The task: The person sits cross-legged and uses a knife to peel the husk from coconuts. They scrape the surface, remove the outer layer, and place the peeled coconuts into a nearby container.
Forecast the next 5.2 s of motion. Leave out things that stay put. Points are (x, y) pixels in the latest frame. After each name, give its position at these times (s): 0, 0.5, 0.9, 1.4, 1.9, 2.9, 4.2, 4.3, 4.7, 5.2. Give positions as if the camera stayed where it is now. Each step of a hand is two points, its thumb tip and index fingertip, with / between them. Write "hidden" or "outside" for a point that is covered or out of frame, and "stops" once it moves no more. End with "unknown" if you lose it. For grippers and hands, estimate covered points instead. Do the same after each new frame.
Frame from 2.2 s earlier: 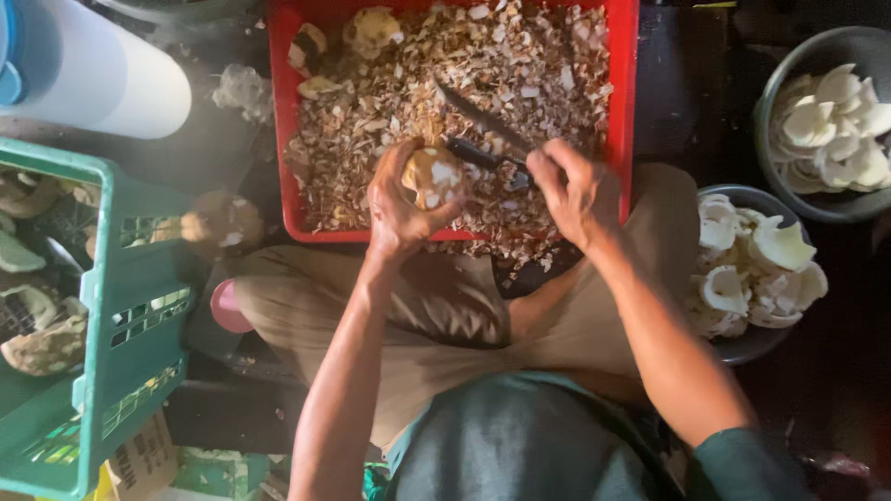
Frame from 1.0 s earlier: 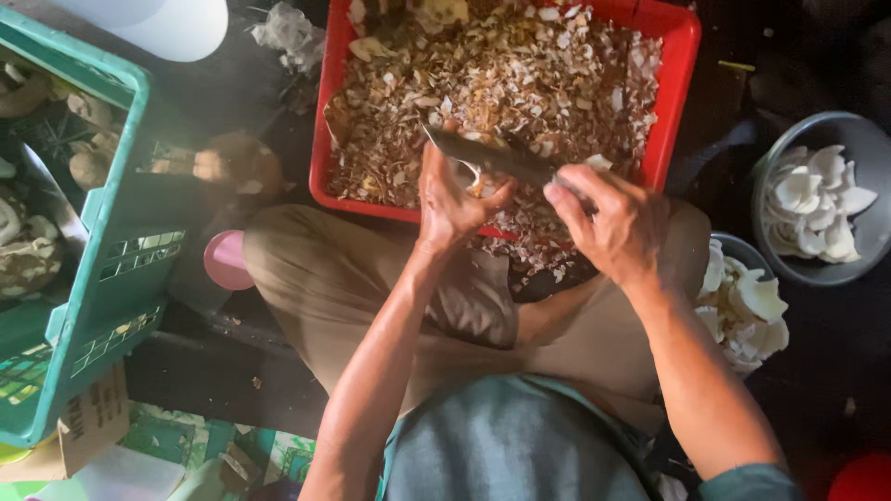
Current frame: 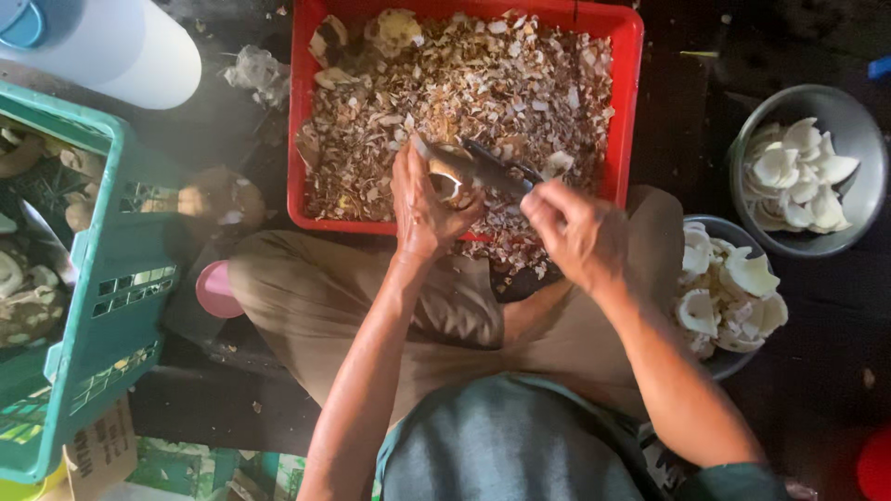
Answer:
large wooden-handled knife: (501, 182) (502, 181) (491, 152) (493, 174) (504, 171) (497, 156) (626, 105) stops
small black peeling knife: (501, 161) (501, 161) (501, 161) (501, 161) (501, 161) (501, 161) (501, 161) (502, 168) (520, 169) (467, 162)
left hand: (481, 194)/(424, 134) (481, 195)/(427, 134) (478, 196)/(418, 135) (481, 204)/(425, 141) (467, 180)/(404, 147) (467, 180)/(418, 140) (466, 221)/(428, 123) (471, 215)/(435, 130) (476, 216)/(420, 119) (486, 206)/(432, 136)
right hand: (530, 195)/(538, 200) (517, 202)/(531, 205) (503, 161)/(514, 167) (504, 193)/(512, 196) (523, 188)/(533, 183) (512, 162)/(523, 151) (532, 204)/(538, 173) (532, 201)/(534, 175) (549, 186)/(549, 171) (484, 182)/(494, 156)

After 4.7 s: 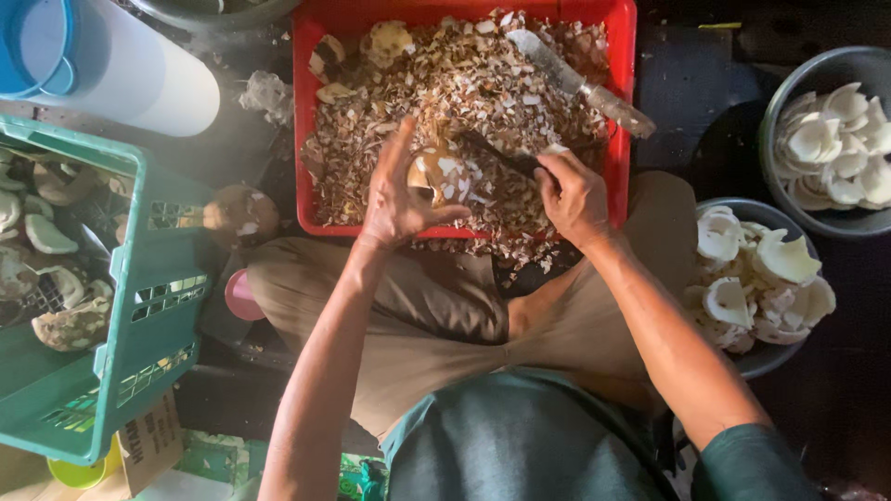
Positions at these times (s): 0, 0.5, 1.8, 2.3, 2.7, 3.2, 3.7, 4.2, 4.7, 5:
partly peeled coconut: (440, 178) (442, 178) (443, 176) (429, 171) (441, 173) (437, 172) (435, 183) (432, 156) (437, 173) (432, 166)
small black peeling knife: (512, 160) (454, 157) (458, 157) (453, 143) (460, 142) (456, 148) (428, 148) (448, 138) (457, 148) (455, 145)
left hand: (468, 209)/(407, 120) (479, 198)/(420, 136) (466, 177)/(423, 144) (463, 177)/(423, 142) (464, 202)/(418, 127) (459, 166)/(421, 132) (462, 174)/(426, 137) (460, 172)/(414, 140) (455, 169)/(397, 136) (457, 171)/(399, 139)
right hand: (540, 174)/(539, 158) (467, 174)/(476, 149) (452, 163)/(451, 155) (455, 157)/(450, 150) (465, 155)/(462, 152) (444, 164)/(443, 159) (433, 161)/(434, 156) (451, 157)/(447, 149) (455, 163)/(456, 156) (458, 157)/(459, 146)

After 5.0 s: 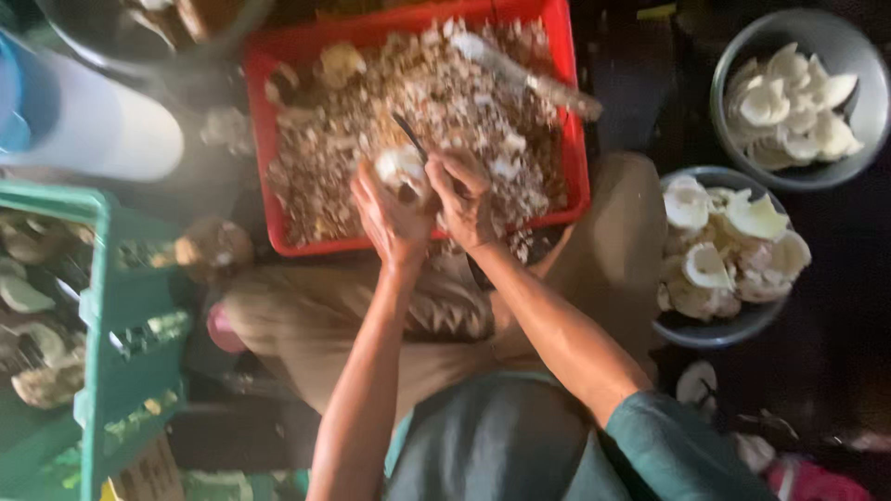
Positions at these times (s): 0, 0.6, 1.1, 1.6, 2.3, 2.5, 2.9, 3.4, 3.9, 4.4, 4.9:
small black peeling knife: (423, 152) (418, 149) (416, 147) (414, 145) (429, 145) (421, 147) (403, 151) (415, 157) (420, 155) (425, 152) (417, 154)
left hand: (428, 178)/(366, 152) (430, 177)/(375, 147) (445, 200)/(362, 144) (432, 185)/(380, 139) (424, 194)/(384, 154) (433, 208)/(367, 141) (438, 195)/(385, 147) (431, 196)/(392, 163) (435, 196)/(387, 140) (425, 207)/(382, 134) (427, 189)/(361, 137)
right hand: (426, 164)/(426, 153) (419, 167)/(415, 161) (466, 163)/(461, 167) (415, 161)/(413, 165) (447, 156)/(439, 160) (453, 164)/(447, 160) (422, 166)/(421, 154) (422, 174)/(418, 163) (411, 168)/(408, 161) (420, 161)/(416, 163) (421, 161)/(415, 149)

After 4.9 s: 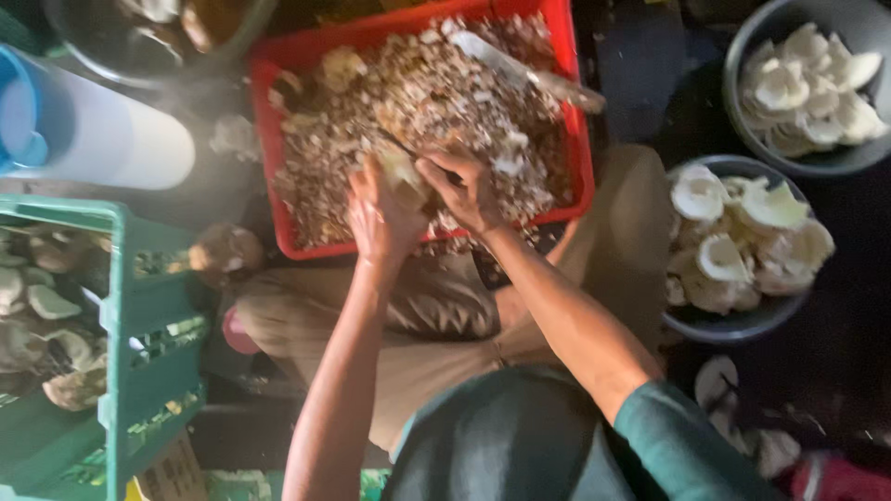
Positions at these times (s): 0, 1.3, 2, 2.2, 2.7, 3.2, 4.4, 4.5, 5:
small black peeling knife: (419, 157) (418, 163) (407, 159) (404, 157) (426, 139) (400, 155) (402, 153) stops
left hand: (431, 191)/(365, 143) (433, 184)/(365, 153) (438, 200)/(385, 144) (428, 191)/(384, 143) (429, 208)/(384, 147) (435, 198)/(395, 151) (428, 184)/(383, 148) (429, 188)/(384, 148) (436, 202)/(392, 141)
right hand: (423, 164)/(418, 153) (426, 172)/(423, 158) (423, 164)/(417, 156) (424, 160)/(418, 155) (441, 150)/(434, 148) (420, 160)/(413, 152) (415, 166)/(406, 163) (419, 165)/(412, 158) (434, 164)/(432, 166)

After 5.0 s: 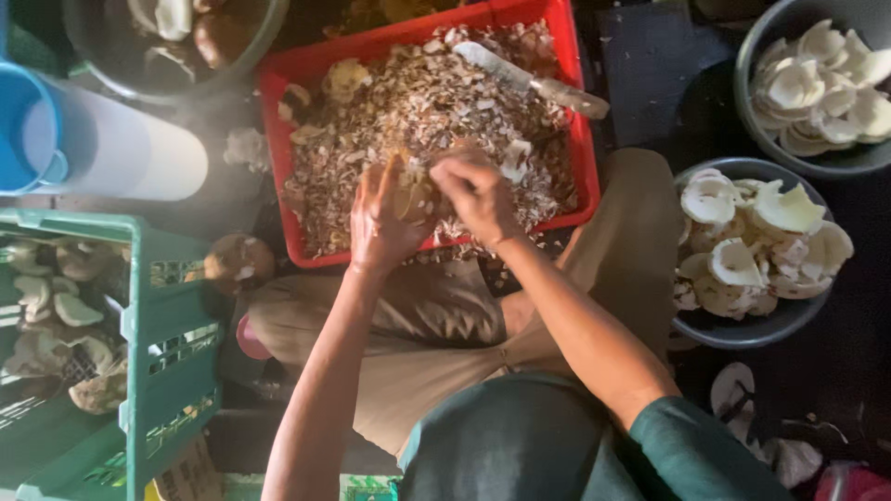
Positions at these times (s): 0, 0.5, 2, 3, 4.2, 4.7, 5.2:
small black peeling knife: (412, 158) (417, 159) (394, 172) (425, 148) hidden (410, 164) (432, 170)
left hand: (441, 205)/(396, 146) (436, 201)/(394, 148) (435, 198)/(386, 144) (438, 198)/(360, 154) (437, 189)/(389, 163) stops
right hand: (438, 168)/(437, 169) (426, 166)/(422, 158) (412, 177)/(410, 174) (438, 156)/(432, 153) (419, 180)/(416, 173) (425, 174)/(424, 167) (436, 186)/(433, 184)

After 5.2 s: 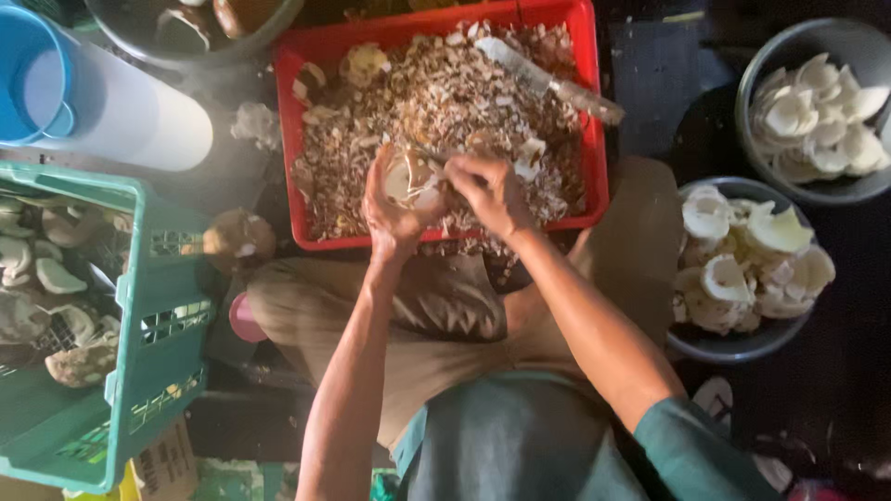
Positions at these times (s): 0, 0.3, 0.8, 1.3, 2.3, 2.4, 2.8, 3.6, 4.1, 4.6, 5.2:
partly peeled coconut: (412, 180) (408, 186) (406, 185) (405, 175) (408, 179) (404, 181) (416, 184) (422, 187) (428, 192) (429, 185) (424, 180)
small black peeling knife: (443, 161) (395, 166) (395, 181) (447, 142) (422, 143) (417, 152) (437, 155) (475, 161) (464, 177) (446, 142) (418, 153)
left hand: (444, 201)/(393, 152) (440, 193)/(391, 154) (443, 192)/(396, 153) (432, 188)/(398, 171) (422, 178)/(412, 161) (420, 178)/(404, 155) (436, 220)/(409, 124) (445, 215)/(394, 129) (448, 211)/(414, 152) (457, 205)/(401, 153) (447, 186)/(411, 146)
right hand: (447, 177)/(442, 175) (397, 177)/(393, 169) (411, 172)/(408, 173) (454, 151)/(449, 145) (429, 157)/(424, 149) (429, 159)/(423, 151) (473, 155)/(467, 151) (481, 175)/(474, 173) (464, 195)/(463, 181) (448, 154)/(445, 144) (423, 168)/(424, 166)

